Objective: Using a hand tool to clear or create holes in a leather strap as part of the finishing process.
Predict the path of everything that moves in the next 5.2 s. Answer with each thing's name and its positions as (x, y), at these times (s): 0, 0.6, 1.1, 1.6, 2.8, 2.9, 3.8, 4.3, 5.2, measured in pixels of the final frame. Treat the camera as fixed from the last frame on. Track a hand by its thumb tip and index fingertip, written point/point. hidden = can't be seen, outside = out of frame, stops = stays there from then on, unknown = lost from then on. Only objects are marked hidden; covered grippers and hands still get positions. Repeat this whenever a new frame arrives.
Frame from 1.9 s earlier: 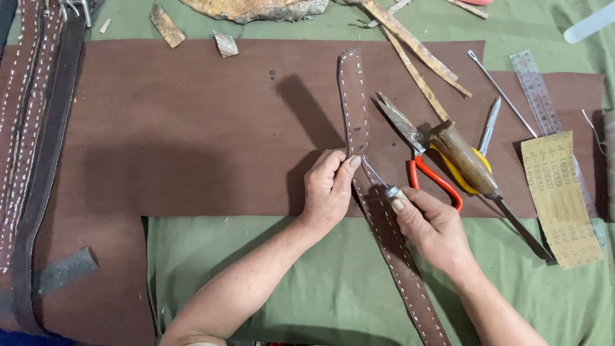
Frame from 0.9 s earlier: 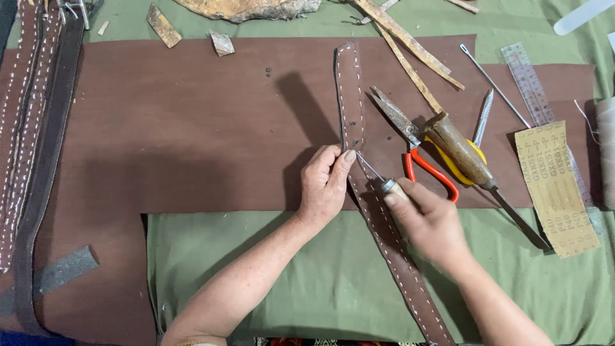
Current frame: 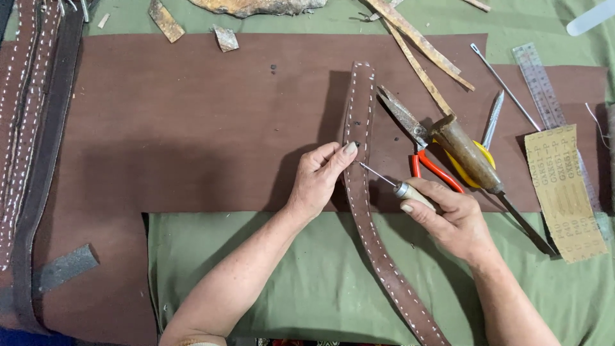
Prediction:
awl with pale wooden handle: (404, 191) (405, 196) (399, 194) (402, 195) (409, 190) (413, 189) (423, 190) (426, 194) (419, 193)
left hand: (351, 145)/(346, 171) (354, 153)/(355, 159) (353, 151)/(346, 175) (354, 154)/(344, 178) (366, 166)/(365, 167) (366, 169)/(364, 170) (370, 168)/(356, 182) (372, 172)/(362, 181) (367, 172)/(356, 181)
right hand: (403, 206)/(401, 186) (402, 211)/(400, 188) (398, 208)/(402, 186) (404, 206)/(399, 190) (405, 207)/(411, 184) (407, 204)/(412, 181) (421, 208)/(428, 179) (428, 208)/(435, 183) (416, 212)/(425, 183)

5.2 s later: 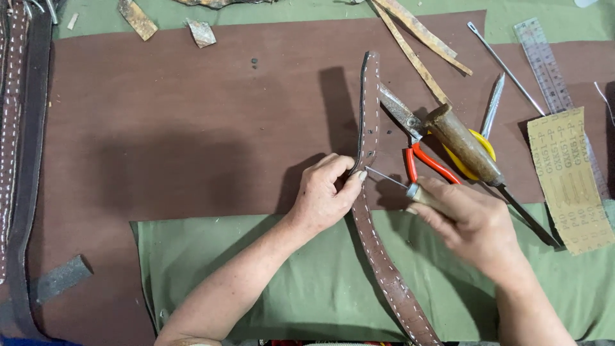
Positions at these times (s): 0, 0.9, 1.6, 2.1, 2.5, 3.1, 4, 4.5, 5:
brown leather strap with white stitching: (361, 213) (363, 212) (393, 203) (356, 239) (244, 228) (256, 225) (266, 222) stops
awl with pale wooden handle: (415, 192) (414, 191) (427, 176) (431, 176) (385, 227) (401, 241) (404, 250) (399, 249) (389, 250)
left hand: (360, 172)/(348, 182) (359, 168)/(343, 180) (414, 232)/(412, 215) (359, 278)/(367, 273) (218, 265)/(225, 239) (346, 219)/(342, 202) (354, 206)/(351, 193) stops
right hand: (413, 213)/(421, 181) (416, 209)/(413, 187) (436, 189)/(433, 171) (439, 188)/(437, 178) (386, 239)/(387, 220) (411, 258)/(406, 234) (391, 251)/(399, 239) (385, 248)/(394, 238) (367, 248)/(370, 231)

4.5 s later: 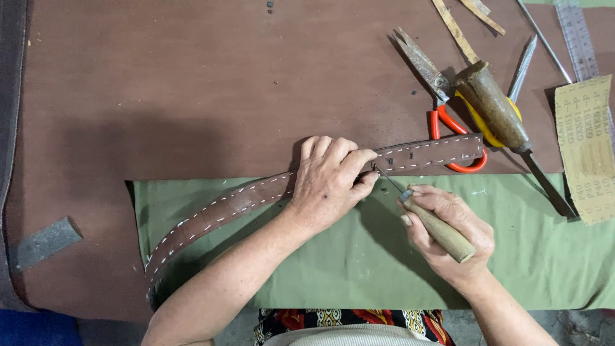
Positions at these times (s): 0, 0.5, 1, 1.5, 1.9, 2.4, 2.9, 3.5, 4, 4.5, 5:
brown leather strap with white stitching: (279, 186) (277, 187) (284, 193) (276, 204) (276, 204) (276, 204) (276, 204) (262, 195) (267, 191) (267, 191) (273, 187)
awl with pale wooden handle: (423, 213) (418, 211) (412, 166) (399, 158) (396, 154) (407, 174) (392, 152) (397, 167) (398, 211) (406, 214) (436, 181)
chisel with thick dark wooden handle: (507, 128) (507, 128) (507, 128) (507, 128) (514, 131) (490, 174) (543, 126) (502, 154) stops
left hand: (371, 170)/(371, 155) (369, 171)/(370, 157) (391, 186)/(403, 154) (417, 179)/(415, 148) (407, 173)/(402, 149) (425, 194)/(414, 172) (404, 177)/(402, 153) (380, 170)/(383, 143) (366, 169)/(371, 154) (366, 171)/(378, 159) (373, 169)/(378, 155)
right hand: (407, 213)/(417, 202) (392, 211)/(398, 192) (395, 178)/(408, 175) (450, 146)/(454, 135) (507, 155)/(526, 130) (520, 208)/(519, 166) (535, 153)/(561, 119) (387, 185)/(386, 157) (412, 241)/(395, 233) (404, 243)/(400, 235) (446, 202)/(454, 182)

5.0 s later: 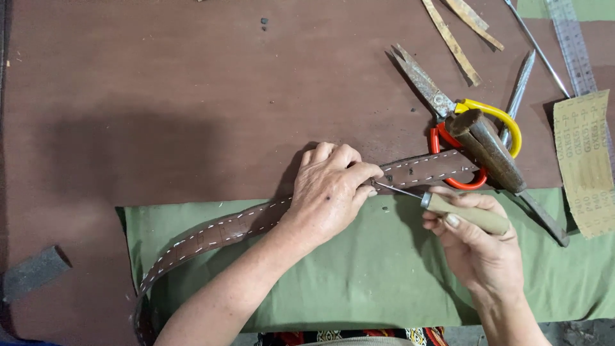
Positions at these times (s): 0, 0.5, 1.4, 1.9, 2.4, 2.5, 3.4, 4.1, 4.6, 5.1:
brown leather strap with white stitching: (271, 212) (270, 215) (271, 214) (271, 215) (284, 218) (284, 218) (284, 218) (284, 218) (284, 218) (265, 215)
awl with pale wooden handle: (438, 204) (437, 244) (423, 232) (417, 234) (435, 241) (431, 241) (417, 217) (422, 220) (398, 192) (430, 230)
chisel with thick dark wooden handle: (504, 170) (504, 170) (504, 170) (504, 170) (504, 170) (504, 170) (530, 189) (466, 213) (507, 168) (499, 171)
left hand: (373, 190)/(378, 176) (369, 193)/(377, 178) (371, 191)/(377, 176) (370, 194)/(375, 177) (442, 268)/(465, 228) (442, 261)/(464, 229) (421, 224)/(432, 210) (435, 235)/(430, 216) (419, 209)/(412, 188) (363, 174)/(373, 177)
right hand: (449, 226)/(458, 206) (436, 270)/(443, 264) (420, 252)/(432, 244) (404, 246)/(407, 231) (399, 249)/(398, 203) (410, 242)/(398, 205) (519, 215)/(563, 170) (481, 261)/(500, 231) (479, 204)/(510, 166) (420, 240)/(428, 223)

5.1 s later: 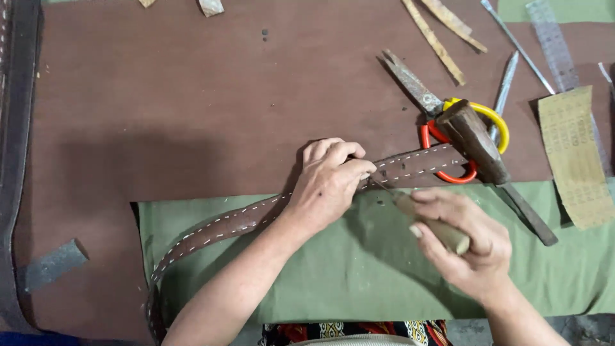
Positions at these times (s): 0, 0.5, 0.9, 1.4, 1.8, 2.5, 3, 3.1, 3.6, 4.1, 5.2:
brown leather strap with white stitching: (270, 209) (276, 208) (275, 207) (277, 206) (276, 206) (276, 206) (279, 209) (284, 211) (278, 222) stops
awl with pale wooden handle: (423, 217) (390, 234) (426, 213) (424, 243) (415, 234) (403, 225) (407, 195) (396, 197) (381, 179) (399, 191) (397, 193)
chisel with thick dark wooden handle: (489, 163) (489, 163) (489, 163) (489, 163) (489, 163) (489, 163) (489, 163) (489, 163) (485, 152) (529, 167) (512, 151)
left hand: (362, 170)/(371, 172) (360, 170)/(371, 173) (363, 170)/(373, 173) (362, 171)/(372, 173) (362, 171)/(371, 172) (363, 170)/(370, 172) (374, 210)/(391, 160) (394, 209)/(386, 157) (396, 194)/(385, 171) (409, 205)/(400, 180) (407, 209)/(399, 180)
right hand: (414, 227)/(421, 211) (399, 259)/(382, 250) (444, 226)/(438, 209) (423, 267)/(429, 263) (413, 253)/(418, 247) (406, 242)/(407, 240) (386, 190)/(389, 191) (370, 194)/(390, 186) (469, 165)/(493, 147) (523, 196)/(565, 154) (481, 192)/(512, 158)

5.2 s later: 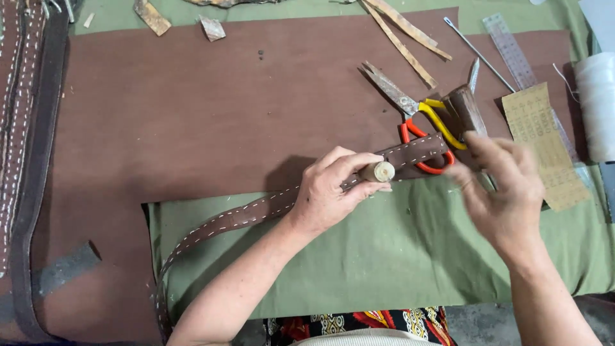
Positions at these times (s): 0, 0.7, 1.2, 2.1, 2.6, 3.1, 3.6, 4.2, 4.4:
brown leather strap with white stitching: (275, 205) (273, 208) (269, 211) (298, 218) (294, 217) (268, 216) (261, 220) stops
awl with pale wooden handle: (377, 172) (422, 210) (416, 203) (417, 216) (424, 215) (425, 213) (420, 211) (413, 210) (413, 210)
chisel with thick dark wooden handle: (476, 135) (481, 148) stops
left hand: (387, 187)/(377, 160) (363, 169)/(359, 168) (356, 176)/(359, 181) (364, 202)/(374, 203) (366, 191)/(371, 193) (368, 192)/(373, 185) (364, 183)/(366, 179) stops
right hand: (450, 169)/(472, 137) (417, 224)/(421, 202) (429, 220)/(429, 205) (432, 224)/(410, 212) (428, 232)/(425, 208) (432, 226)/(427, 207) (422, 228)/(429, 203) (414, 224)/(419, 203) (413, 224)/(419, 202)

